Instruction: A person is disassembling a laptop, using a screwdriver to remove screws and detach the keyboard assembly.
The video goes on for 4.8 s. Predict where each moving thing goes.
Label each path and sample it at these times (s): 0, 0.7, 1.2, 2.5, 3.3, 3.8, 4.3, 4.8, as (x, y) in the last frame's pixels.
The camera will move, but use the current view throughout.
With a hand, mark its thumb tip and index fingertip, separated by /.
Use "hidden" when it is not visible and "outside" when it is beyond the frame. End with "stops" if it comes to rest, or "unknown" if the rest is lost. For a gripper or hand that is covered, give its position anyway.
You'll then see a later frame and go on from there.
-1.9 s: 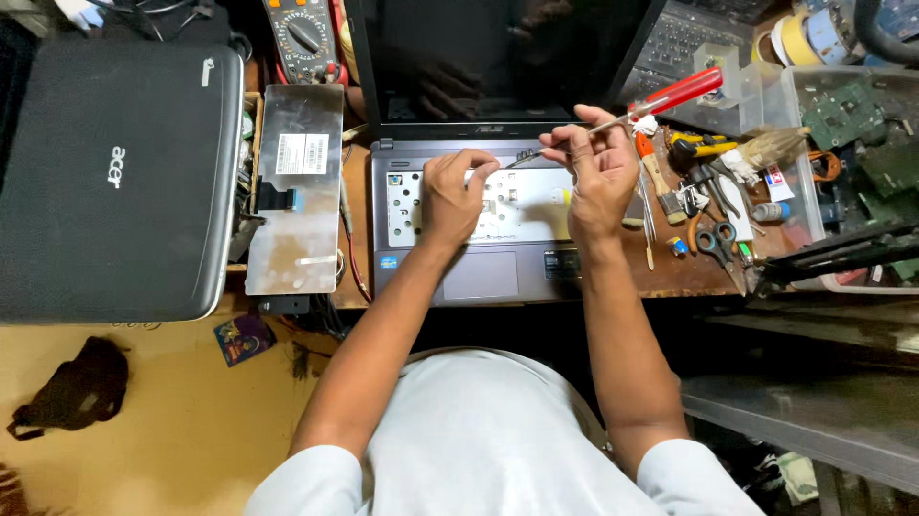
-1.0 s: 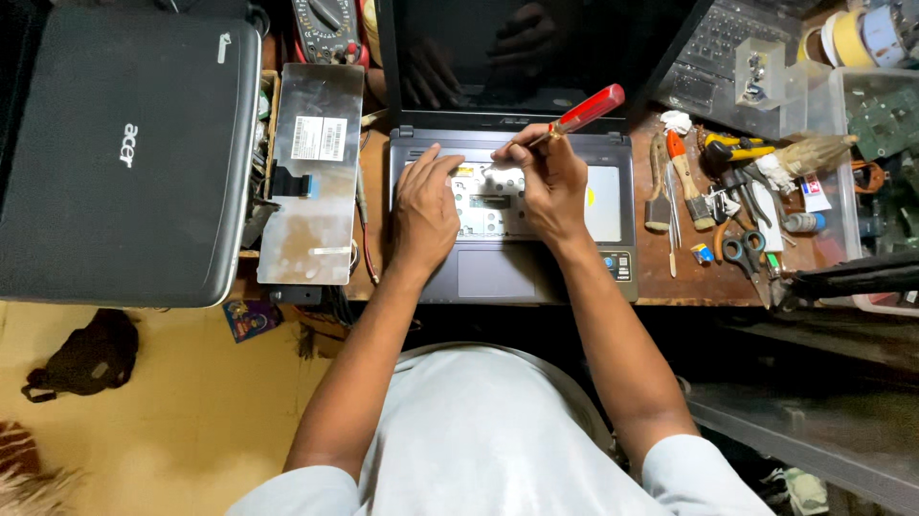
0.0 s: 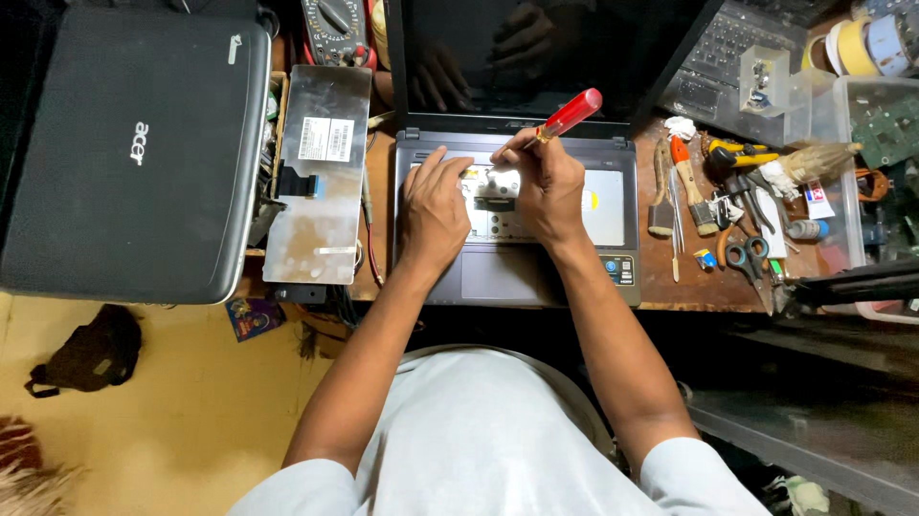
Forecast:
red-handled screwdriver: (546, 133) (510, 106) (530, 99) (519, 97) (529, 104) (517, 123) (520, 123) (570, 105)
left hand: (451, 185)/(472, 160) (504, 151)/(496, 161) (503, 155)/(510, 149) (440, 127)/(476, 136) (439, 126)/(474, 136) (442, 128)/(474, 138) (442, 127)/(473, 137) (462, 134)/(477, 138)
right hand: (509, 146)/(507, 149) (517, 40)/(534, 91) (579, 39)/(506, 71) (496, 126)/(488, 123) (498, 130)/(488, 128) (493, 140)/(488, 138) (492, 138)/(493, 134) (528, 122)/(525, 116)

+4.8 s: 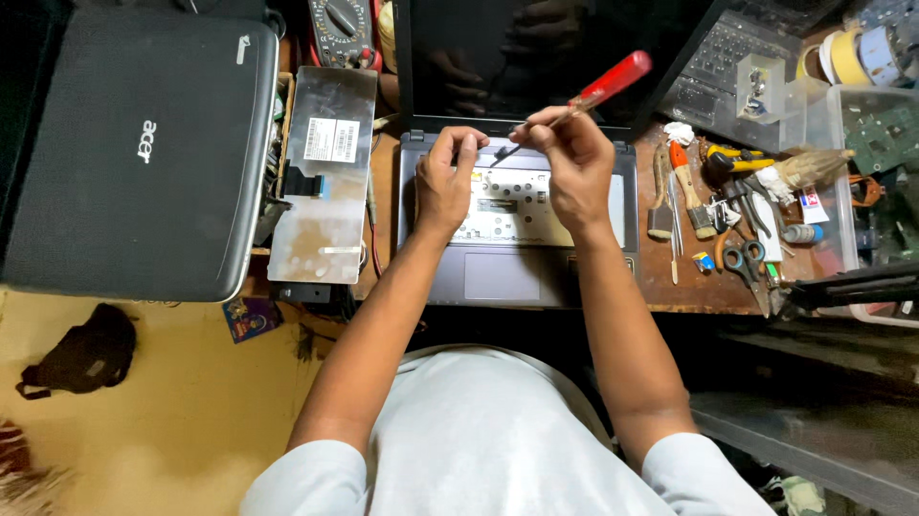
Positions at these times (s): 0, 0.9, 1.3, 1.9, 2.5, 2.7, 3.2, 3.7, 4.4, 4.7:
red-handled screwdriver: (574, 107) (550, 123) (540, 128) (478, 129) (480, 119) (486, 125) stops
left hand: (467, 134)/(482, 140) (436, 144)/(455, 141) (437, 157)/(454, 155) (476, 166)/(489, 170) (473, 163)/(486, 141) (480, 167)/(485, 164) (470, 162)/(466, 142) (414, 146)/(438, 137) stops
right hand: (532, 124)/(530, 117) (509, 141)/(505, 140) (504, 147)/(498, 145) (483, 77)/(460, 83) (498, 54)/(462, 83) (530, 64)/(454, 85) (473, 136)/(467, 153) (483, 138)/(462, 137) (475, 141)/(456, 140) (470, 145)/(454, 142)

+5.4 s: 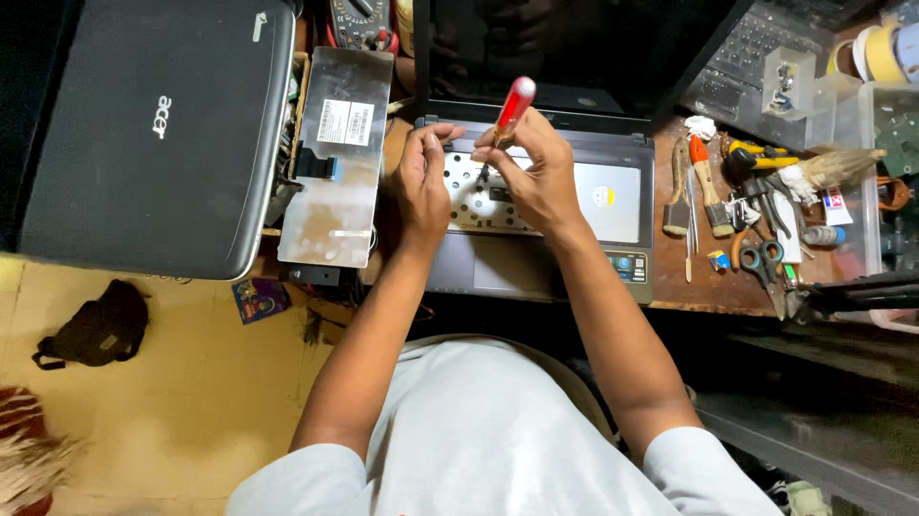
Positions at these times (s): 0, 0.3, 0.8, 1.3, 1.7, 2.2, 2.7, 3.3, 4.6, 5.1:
red-handled screwdriver: (503, 132) (547, 104) (637, 103) (644, 131) (648, 135) (647, 136) (640, 136) (513, 134) (471, 145) (442, 131)
left hand: (430, 135)/(453, 131) (455, 141)/(470, 137) (485, 169)/(480, 170) (478, 166)/(473, 169) (469, 169)/(476, 182) (546, 172)/(535, 175) (554, 187)/(546, 167) (421, 202)/(436, 169) (447, 198)/(445, 176) (437, 183)/(451, 169)
right hand: (477, 148)/(478, 144) (515, 130)/(501, 123) (588, 118)/(587, 113) (604, 140)/(602, 132) (609, 144)/(606, 136) (605, 145)/(603, 138) (601, 147)/(602, 137) (478, 155)/(479, 154) (449, 164)/(446, 169) (441, 90)/(440, 115)

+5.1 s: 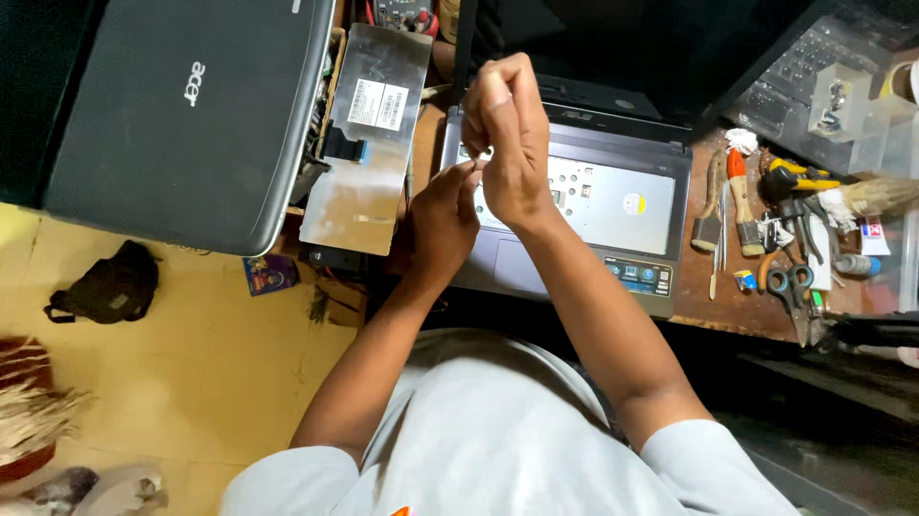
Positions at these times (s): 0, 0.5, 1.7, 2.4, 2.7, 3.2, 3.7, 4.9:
red-handled screwdriver: (488, 126) (484, 126) (497, 121) (488, 137) (480, 138) (489, 131) (501, 132) (641, 136)
left hand: (467, 176)/(482, 163) (479, 166)/(484, 157) (478, 167)/(486, 180) (476, 172)/(478, 153) (483, 169)/(484, 156) (484, 165)/(483, 157) (438, 152)/(450, 135) (493, 175)/(495, 185)
right hand: (493, 83)/(486, 109) (489, 104)/(480, 92) (544, 52)/(480, 105) (469, 149)/(482, 149) (472, 147)/(471, 165) (481, 146)/(464, 141) (475, 153)/(474, 147) (593, 144)/(601, 137)

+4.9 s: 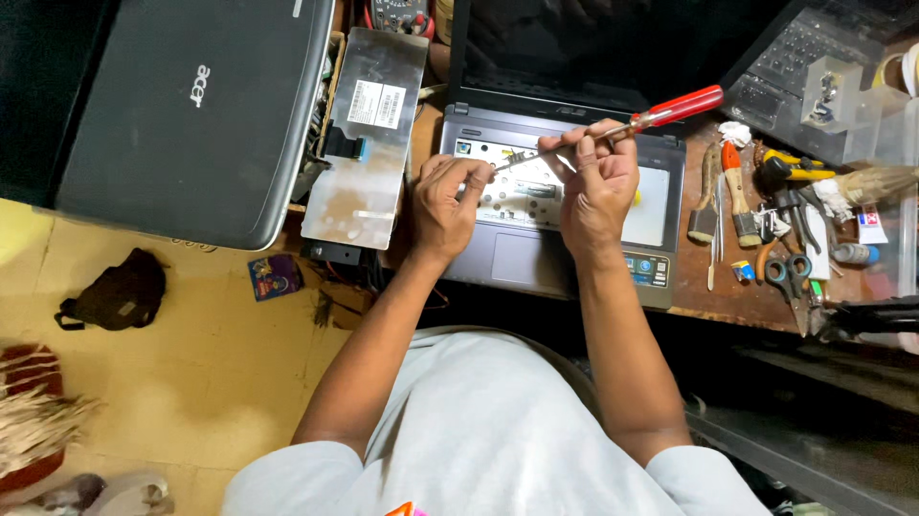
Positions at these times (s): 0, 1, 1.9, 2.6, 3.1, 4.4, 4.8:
red-handled screwdriver: (632, 128) (714, 177) hidden (691, 165) stops
left hand: (489, 169)/(491, 179) (667, 264)/(676, 230) (660, 269)/(665, 239) (658, 263)/(662, 237) (511, 170)/(521, 159) (451, 161)/(459, 141) (448, 164)/(458, 139)
right hand: (586, 136)/(593, 129) (715, 225)/(713, 198) (684, 238)/(683, 226) (688, 224)/(690, 228) (611, 187)/(612, 188) (464, 149)/(472, 146) (478, 139)/(476, 150)

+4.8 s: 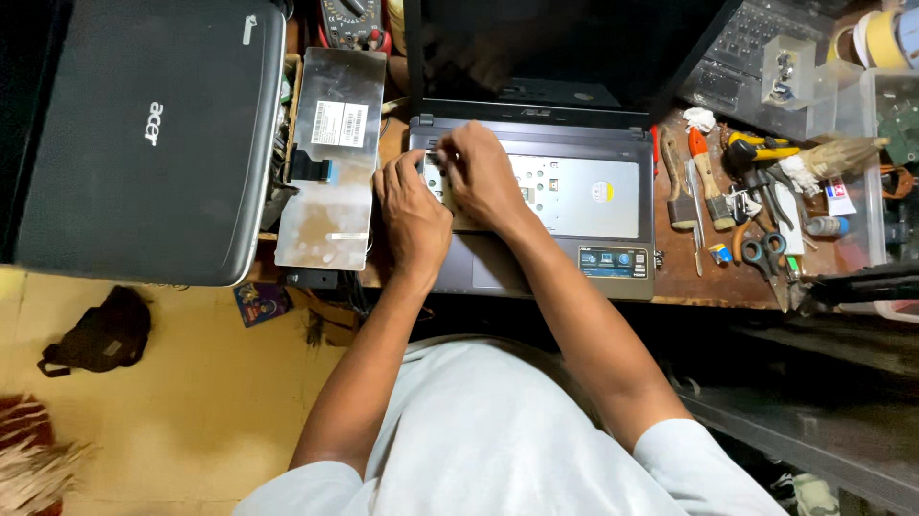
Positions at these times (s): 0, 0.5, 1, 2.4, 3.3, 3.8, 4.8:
left hand: (416, 178)/(423, 152) (415, 177)/(420, 152) (417, 177)/(421, 153) (437, 176)/(433, 156) (451, 185)/(448, 159) (592, 305)/(576, 238) (614, 288)/(641, 268)
right hand: (444, 149)/(443, 160) (438, 157)/(443, 154) (436, 154)/(444, 149) (588, 169)/(591, 168) (648, 204)/(667, 190) (635, 198)/(649, 198) (643, 172)/(636, 195)

